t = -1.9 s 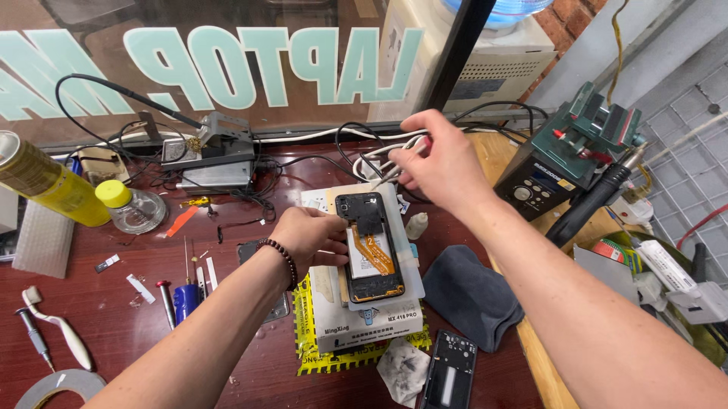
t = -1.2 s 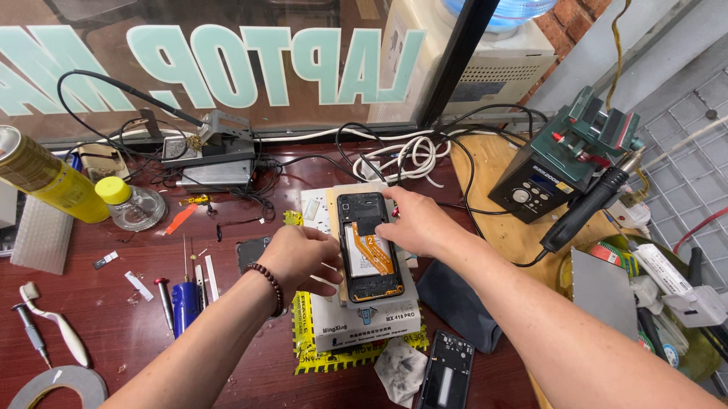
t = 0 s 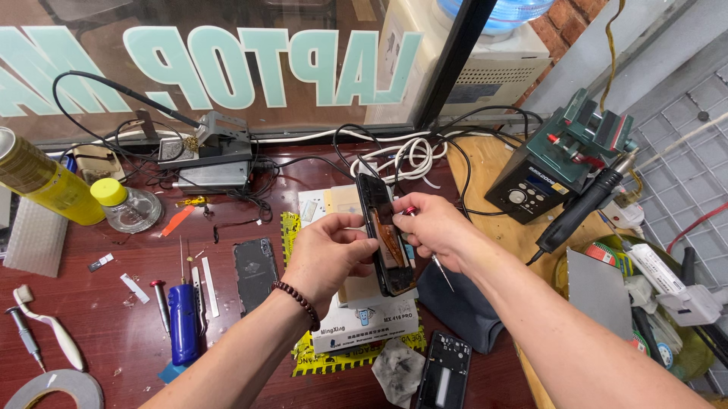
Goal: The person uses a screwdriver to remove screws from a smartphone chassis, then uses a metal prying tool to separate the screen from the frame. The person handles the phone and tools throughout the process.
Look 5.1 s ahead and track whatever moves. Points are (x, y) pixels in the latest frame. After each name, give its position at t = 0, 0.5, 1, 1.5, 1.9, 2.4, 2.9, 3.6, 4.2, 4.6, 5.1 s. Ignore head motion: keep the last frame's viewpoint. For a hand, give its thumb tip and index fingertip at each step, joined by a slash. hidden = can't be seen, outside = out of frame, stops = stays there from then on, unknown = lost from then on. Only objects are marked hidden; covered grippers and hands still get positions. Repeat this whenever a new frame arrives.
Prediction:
opened black smartphone with orange flex cable: (384, 234) (391, 216) (387, 214) (383, 209) (373, 206) (366, 207) (367, 210) (344, 207) (365, 199) (370, 223) (369, 222)
silver precision screwdriver with red cap: (431, 251) (417, 253) (419, 250) (421, 246) (428, 241) (425, 246) (428, 245) (390, 202) (415, 245) (405, 183) (395, 184)
left hand: (375, 245)/(365, 226) (392, 224)/(381, 196) (389, 223)/(380, 194) (369, 210)/(380, 192) (345, 205)/(367, 195) (336, 209)/(359, 207) (340, 211)/(365, 209) (350, 211)/(358, 219) (332, 182)/(366, 172) (361, 208)/(364, 182) (373, 211)/(364, 183)
right hand: (393, 220)/(389, 215) (388, 208)/(381, 201) (387, 200)/(383, 198) (391, 193)/(384, 192) (400, 182)/(396, 184) (392, 188)/(387, 192) (387, 191)/(382, 189) (345, 200)/(349, 175) (378, 191)/(363, 185) (369, 175)/(369, 140) (379, 182)/(370, 148)

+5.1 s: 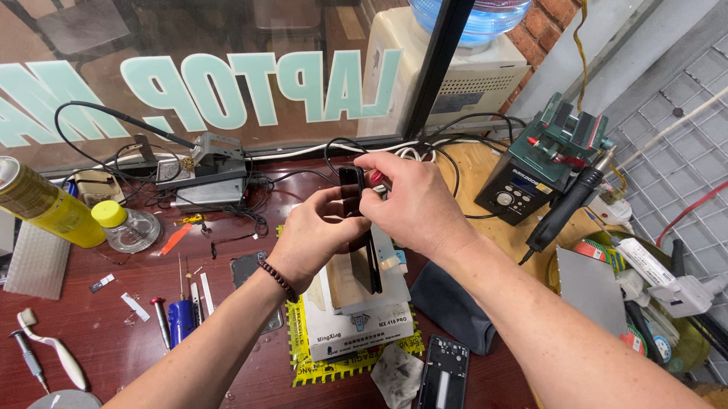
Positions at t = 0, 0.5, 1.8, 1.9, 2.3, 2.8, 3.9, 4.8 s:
opened black smartphone with orange flex cable: (362, 231) (365, 228) (333, 235) (333, 235) (330, 238) (324, 241) (303, 278) (306, 278)
silver precision screwdriver with red cap: (384, 192) (390, 182) (407, 184) (407, 185) (406, 186) (402, 186) (361, 209) (345, 209)
left hand: (365, 220)/(356, 193) (376, 222)/(355, 189) (312, 201)/(367, 201) (311, 200)/(367, 202) (311, 203)/(364, 203) (301, 206)/(355, 204) (291, 246)/(326, 258) (296, 248)/(331, 262)
right hand: (369, 191)/(359, 159) (380, 183)/(377, 163) (377, 180)/(379, 180) (379, 180)/(381, 180) (374, 181)/(378, 182) (368, 183)/(369, 186) (361, 188)/(363, 180) (328, 209)/(341, 205)

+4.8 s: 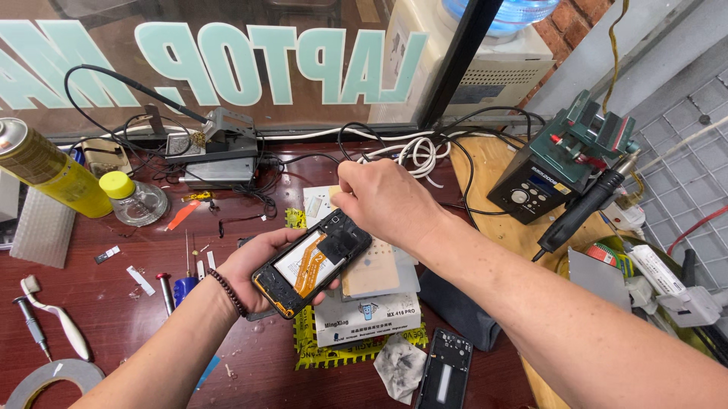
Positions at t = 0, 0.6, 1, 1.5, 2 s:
opened black smartphone with orange flex cable: (312, 262) (315, 263) (313, 262) (317, 222) (333, 209)
silver precision screwdriver with red cap: (356, 196) (345, 195) (406, 199) (398, 199) (396, 185)
left hand: (303, 232)/(337, 248) (305, 230)/(338, 244) (302, 231)/(338, 243) (295, 192)/(346, 205) (310, 181)/(348, 194)
right hand: (339, 194)/(353, 191) (338, 207)/(347, 195) (414, 182)/(411, 165) (362, 192)/(364, 185) (358, 192)/(369, 195)

